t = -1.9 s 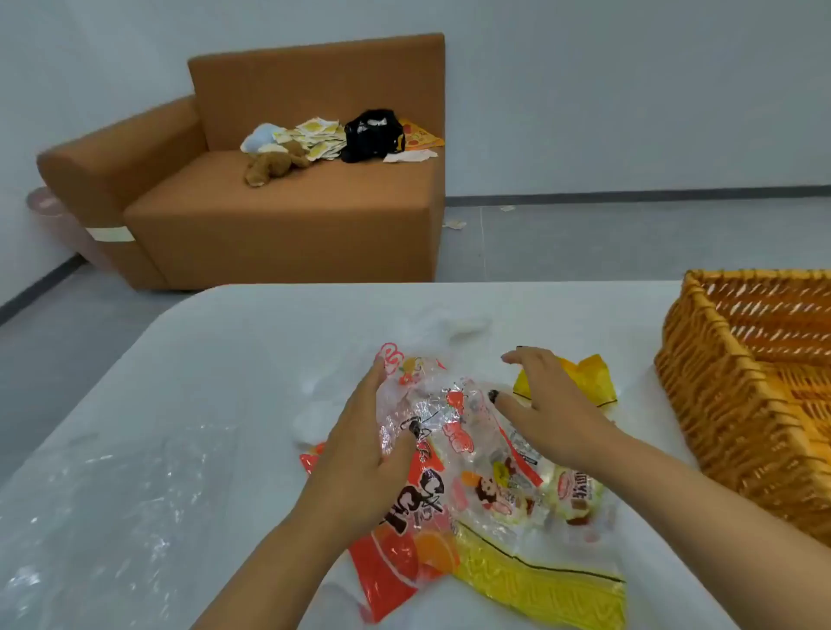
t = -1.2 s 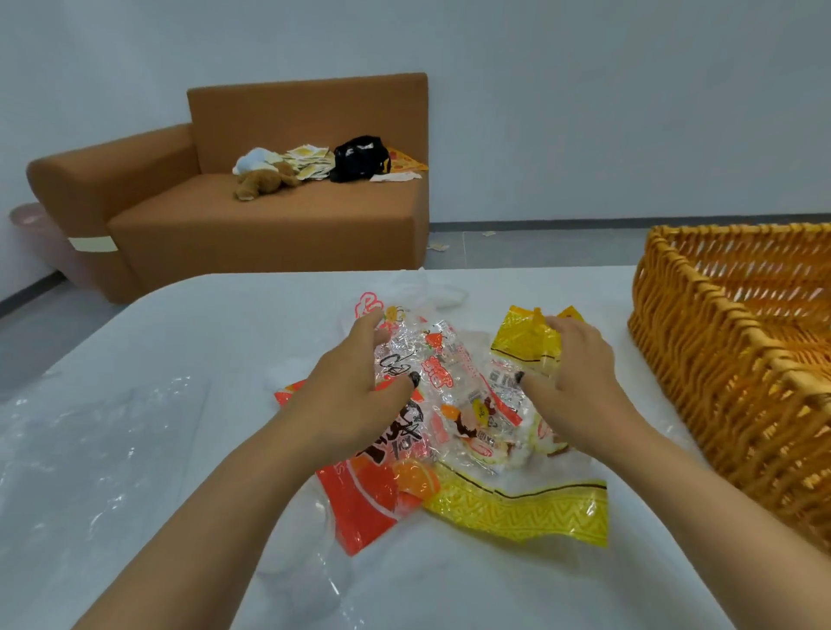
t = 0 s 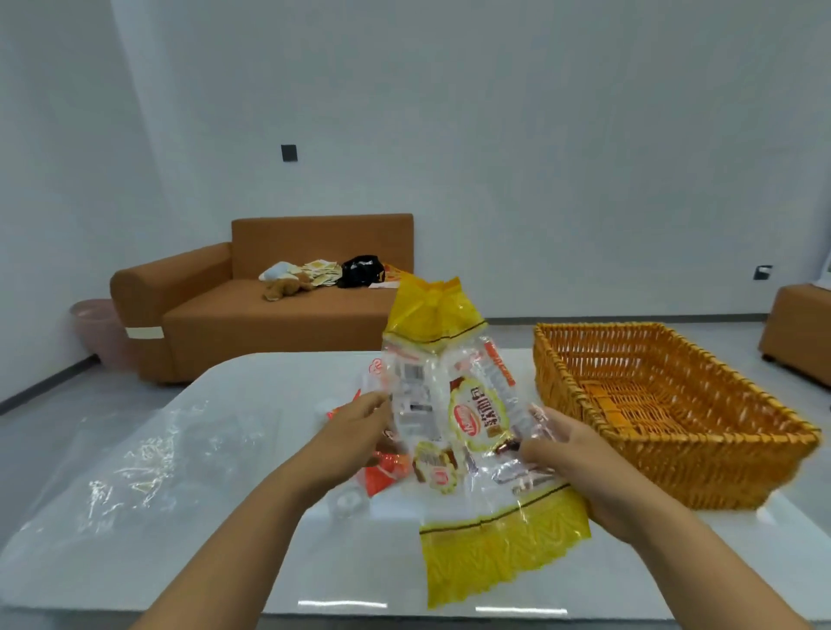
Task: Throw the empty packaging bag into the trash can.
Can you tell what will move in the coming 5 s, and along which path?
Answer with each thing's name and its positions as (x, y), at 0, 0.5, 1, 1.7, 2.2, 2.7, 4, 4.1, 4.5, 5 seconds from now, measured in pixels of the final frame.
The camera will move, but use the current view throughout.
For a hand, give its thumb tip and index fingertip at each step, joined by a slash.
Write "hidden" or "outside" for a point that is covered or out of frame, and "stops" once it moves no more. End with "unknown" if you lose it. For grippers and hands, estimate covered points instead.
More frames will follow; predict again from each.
yellow and clear bread packaging bag: (470, 435) (409, 482) (419, 493) (424, 520) (409, 515) (419, 521) (419, 495) (422, 495) (430, 512) (431, 518)
left hand: (401, 398)/(413, 409) (362, 485)/(373, 449) (371, 493)/(388, 461) (391, 489)/(402, 483) (385, 490)/(392, 484) (407, 532)/(404, 485) (390, 522)/(402, 465) (396, 526)/(407, 473) (364, 478)/(411, 471) (405, 532)/(408, 491)
right hand: (514, 455)/(494, 421) (461, 480)/(447, 468) (468, 492)/(449, 445) (485, 482)/(449, 486) (425, 522)/(444, 471) (436, 514)/(446, 477) (465, 501)/(443, 452) (466, 508)/(443, 457) (478, 513)/(455, 496) (483, 478)/(464, 459)

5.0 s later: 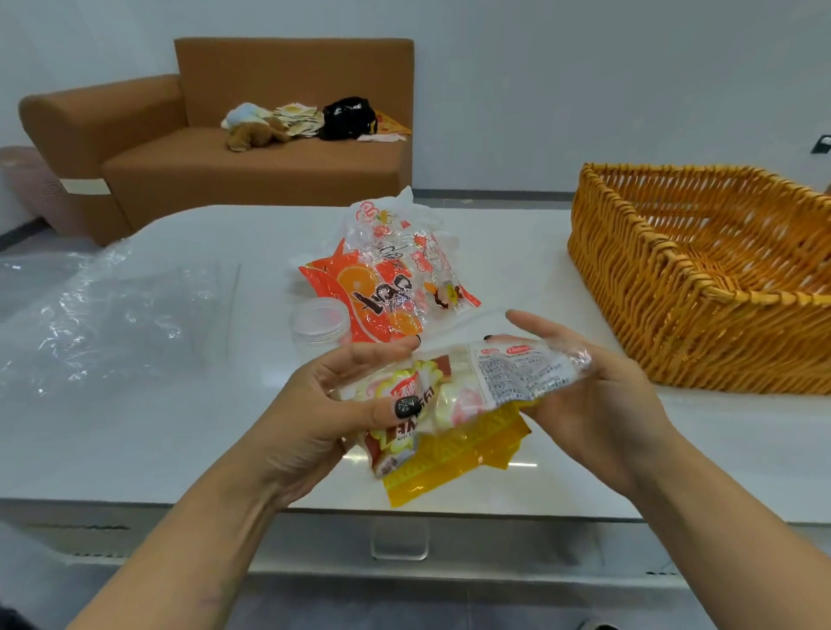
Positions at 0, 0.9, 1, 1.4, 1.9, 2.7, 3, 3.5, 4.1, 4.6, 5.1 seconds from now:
yellow and clear bread packaging bag: (457, 403) (455, 373) (455, 372) (460, 372) (459, 362) (399, 371) (407, 361) (319, 402) outside outside outside
left hand: (416, 426)/(417, 362) (417, 401)/(414, 354) (431, 413)/(420, 361) (428, 406)/(422, 376) (406, 354)/(413, 348) (358, 356)/(378, 338) (361, 347)/(379, 319) (271, 436)/(274, 389) outside outside outside
right hand: (538, 347)/(499, 321) (470, 386)/(484, 331) (469, 382)/(492, 327) (472, 381)/(499, 328) (471, 350)/(484, 325) (411, 412)/(411, 352) (427, 370)/(455, 340) (333, 411)/(350, 385) (112, 618)/(113, 605) outside outside

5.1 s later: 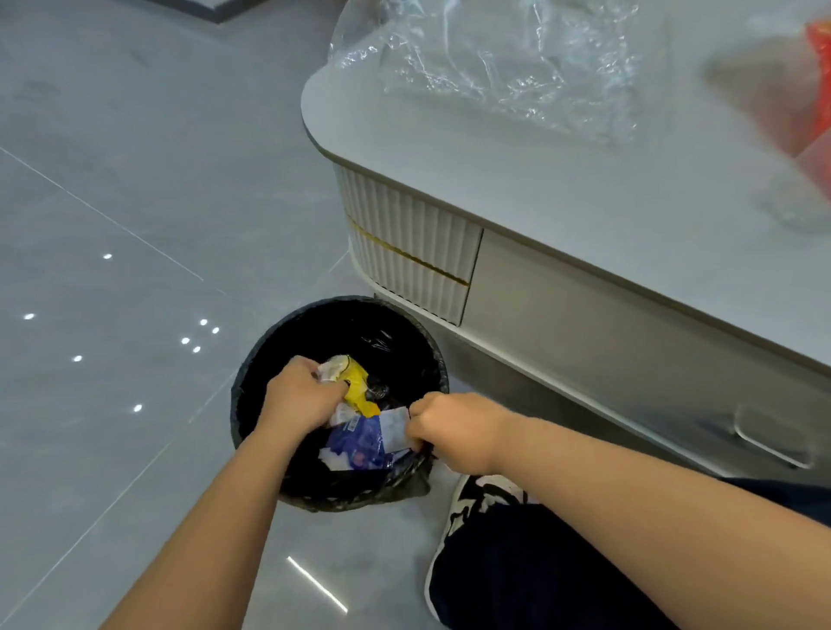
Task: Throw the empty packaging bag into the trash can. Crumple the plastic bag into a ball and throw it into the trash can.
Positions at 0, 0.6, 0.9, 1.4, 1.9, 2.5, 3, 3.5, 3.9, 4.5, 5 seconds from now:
yellow and clear bread packaging bag: (345, 387) (411, 432) (420, 432) (420, 432) hidden hidden hidden hidden hidden hidden hidden
red-orange and clear snack bag: (815, 97) (815, 97) (815, 97) (815, 97) (815, 97) (819, 110) outside outside outside outside outside
black round trash can: (340, 403) (401, 429) (450, 336) stops
left hand: (343, 382)/(325, 378) (443, 373)/(407, 396) (469, 372)/(441, 381) outside outside outside outside outside outside outside outside
right hand: (437, 435)/(411, 435) (503, 438)/(480, 432) (579, 404)/(544, 406) outside outside outside outside outside outside outside outside

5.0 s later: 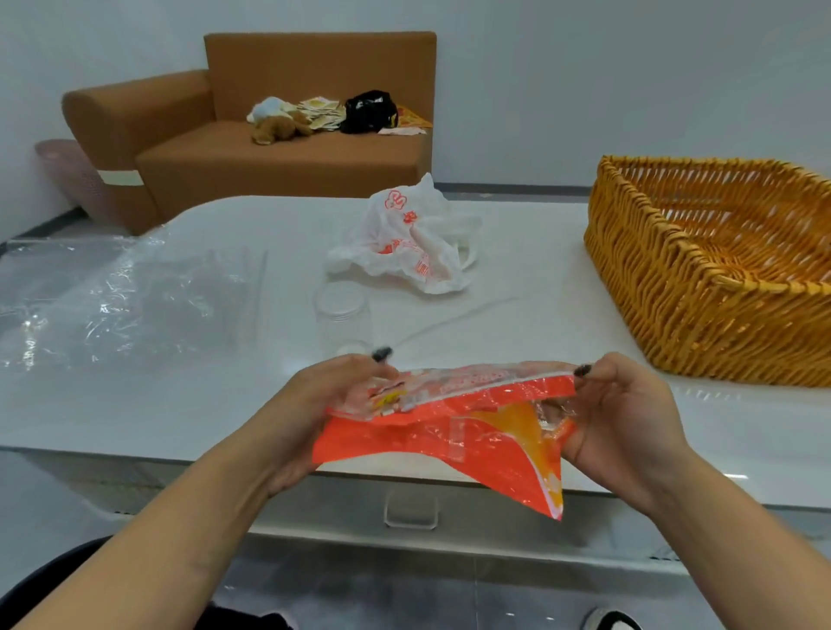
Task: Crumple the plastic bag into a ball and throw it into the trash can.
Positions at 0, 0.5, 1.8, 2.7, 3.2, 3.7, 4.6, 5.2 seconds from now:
red-orange and clear snack bag: (454, 418) (452, 438) (461, 386) (464, 420) (466, 467) (453, 379) (462, 382) (452, 386)
left hand: (398, 388)/(401, 387) (417, 434)/(412, 410) (413, 389)/(441, 362) (423, 388)/(432, 399) (448, 445)/(463, 430) (421, 381)/(432, 362) (414, 406)/(452, 376) (434, 382)/(421, 334)
right hand: (573, 381)/(509, 381) (487, 401)/(493, 312) (493, 395)/(464, 363) (504, 380)/(472, 382) (467, 411)/(464, 354) (477, 377)/(469, 386) (497, 409)/(466, 385) (495, 376)/(474, 345)

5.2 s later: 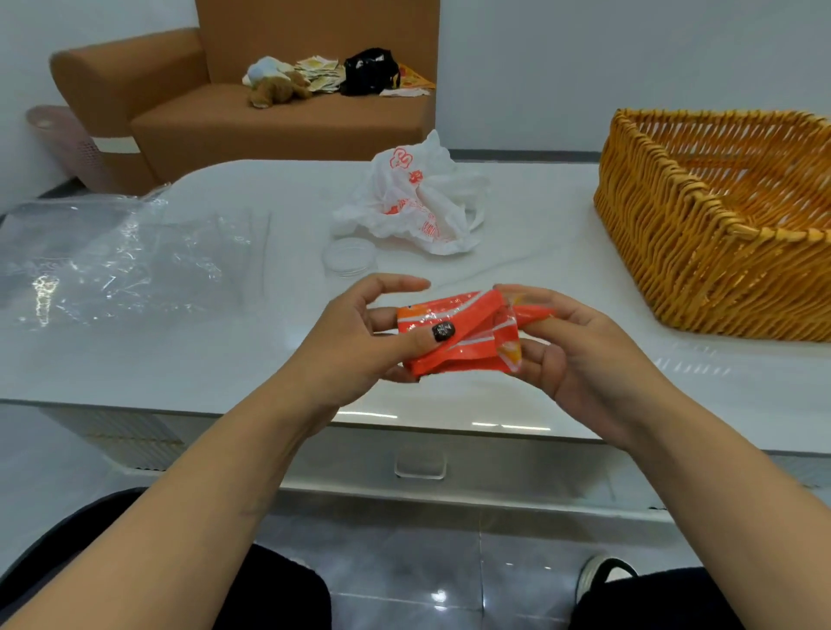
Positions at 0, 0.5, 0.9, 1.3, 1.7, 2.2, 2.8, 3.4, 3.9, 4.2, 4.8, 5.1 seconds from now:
red-orange and clear snack bag: (464, 333) (408, 322) (256, 418) (118, 545) (94, 576) (80, 596) hidden hidden hidden hidden hidden hidden
white plastic bag with red print: (415, 199) (415, 199) (415, 199) (415, 199) (415, 199) (415, 199) (415, 199) (415, 199) (450, 195) (551, 254) stops
left hand: (446, 326)/(432, 283) (392, 323)/(356, 297) (212, 430)/(206, 399) (66, 575)/(83, 530) (70, 606)/(59, 595) (172, 582)/(159, 556) (291, 422)/(323, 396) (451, 298)/(441, 235) (479, 266)/(478, 217) (505, 321)/(538, 263) (458, 331)/(448, 268) (464, 339)/(450, 266)
right hand: (507, 322)/(486, 294) (466, 306)/(471, 274) (304, 406)/(321, 369) (162, 536)/(173, 514) (194, 555)/(214, 520) (272, 534)/(256, 511) (446, 357)/(423, 336) (544, 321)/(545, 301) (546, 307)/(556, 288) (603, 260)/(602, 289) (543, 344)/(574, 333) (559, 352)/(561, 343)

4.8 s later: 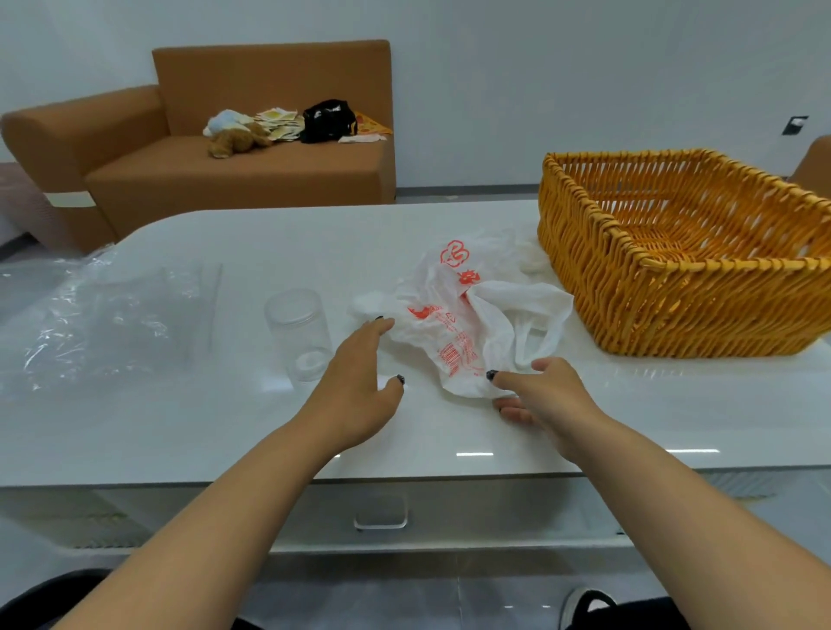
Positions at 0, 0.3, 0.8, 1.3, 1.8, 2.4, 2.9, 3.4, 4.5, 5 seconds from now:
white plastic bag with red print: (467, 312) (467, 312) (452, 302) (433, 294) (436, 295) (437, 310) (375, 346) (410, 349) (371, 293) (367, 354)
left hand: (402, 374)/(390, 312) (408, 382)/(391, 311) (392, 365)/(371, 298) (350, 340)/(342, 294) (348, 359)/(343, 307) (398, 313)/(386, 271) (350, 338)/(359, 336) (291, 317)/(306, 309) (345, 324)/(355, 319) (369, 354)/(363, 344)
right hand: (486, 380)/(517, 366) (504, 386)/(506, 378) (452, 375)/(472, 365) (430, 318)/(473, 314) (485, 340)/(507, 318) (548, 284)/(550, 270) (467, 365)/(464, 387) (523, 369)/(505, 325) (616, 284)/(542, 284) (487, 353)/(474, 253)

